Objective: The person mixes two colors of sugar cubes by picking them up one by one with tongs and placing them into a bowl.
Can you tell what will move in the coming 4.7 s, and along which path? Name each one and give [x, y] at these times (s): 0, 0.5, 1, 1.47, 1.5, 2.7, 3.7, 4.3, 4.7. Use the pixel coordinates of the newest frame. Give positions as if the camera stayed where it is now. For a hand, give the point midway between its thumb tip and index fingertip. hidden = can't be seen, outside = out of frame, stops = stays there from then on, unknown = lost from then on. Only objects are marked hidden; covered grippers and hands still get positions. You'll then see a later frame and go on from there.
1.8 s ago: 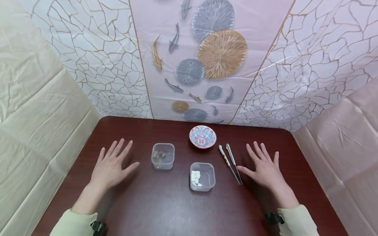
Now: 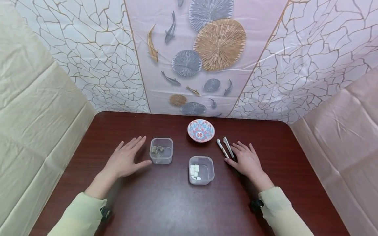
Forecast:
white metal tongs: [227, 153] [228, 153] [228, 153] [228, 152] [228, 152] [228, 148] [228, 143] [232, 145] [228, 144]
right hand: [232, 152] [232, 154] [233, 155] [234, 155] [234, 154] [233, 147] [230, 147] [231, 145] [227, 144]

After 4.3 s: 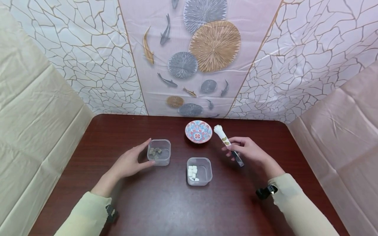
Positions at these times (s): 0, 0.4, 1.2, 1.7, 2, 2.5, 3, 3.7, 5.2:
white metal tongs: [229, 146] [225, 144] [210, 142] [202, 138] [194, 139] [179, 142] [167, 145] [162, 147] [177, 136]
right hand: [229, 145] [224, 145] [212, 143] [204, 140] [197, 141] [187, 143] [178, 146] [173, 145] [186, 139]

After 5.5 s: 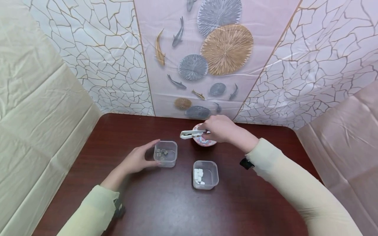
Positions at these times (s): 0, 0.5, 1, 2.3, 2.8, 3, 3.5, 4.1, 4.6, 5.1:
white metal tongs: [198, 134] [211, 130] [209, 132] [205, 132] [185, 141] [180, 143] [173, 146] [169, 149] stops
brown sugar cube: [181, 136] [195, 133] [196, 136] hidden hidden hidden hidden [208, 138] stops
right hand: [207, 135] [218, 131] [216, 132] [212, 132] [196, 141] [192, 144] [187, 146] [181, 148] stops

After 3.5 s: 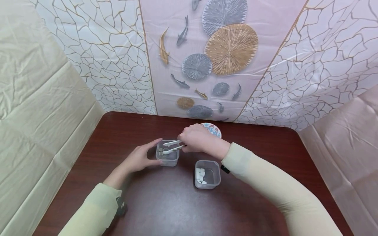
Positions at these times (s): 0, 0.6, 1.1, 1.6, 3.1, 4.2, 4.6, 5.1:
white metal tongs: [176, 146] [171, 148] [171, 149] [170, 148] [170, 149] [197, 135] [213, 131] [214, 133]
brown sugar cube: hidden hidden hidden hidden hidden [181, 136] [197, 133] [201, 136]
right hand: [189, 145] [184, 147] [182, 146] [181, 146] [182, 148] [211, 137] [223, 133] [227, 134]

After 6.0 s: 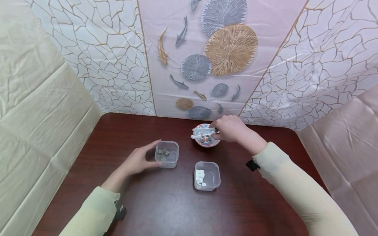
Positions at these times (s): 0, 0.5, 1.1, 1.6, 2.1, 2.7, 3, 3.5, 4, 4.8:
white metal tongs: [208, 133] [189, 140] [174, 147] [171, 148] [169, 148] [175, 146] [187, 141] [206, 134] [216, 132] [213, 133]
brown sugar cube: hidden hidden hidden hidden hidden [162, 151] [171, 144] [190, 136] [201, 132] [201, 135]
right hand: [216, 133] [199, 141] [185, 147] [181, 148] [180, 147] [187, 147] [198, 142] [217, 137] [224, 134] [224, 135]

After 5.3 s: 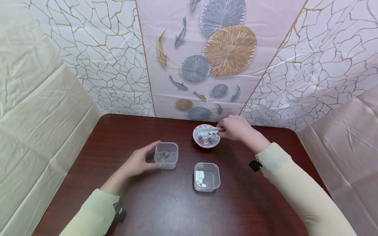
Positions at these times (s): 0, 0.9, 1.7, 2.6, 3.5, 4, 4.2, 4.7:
white metal tongs: [213, 130] [187, 144] [174, 150] [171, 152] [190, 140] [211, 133] [215, 133] [215, 132]
brown sugar cube: hidden hidden hidden [164, 156] [176, 143] [197, 134] [202, 133] [204, 134]
right hand: [223, 132] [197, 144] [185, 150] [181, 149] [201, 142] [221, 136] [225, 135] [226, 134]

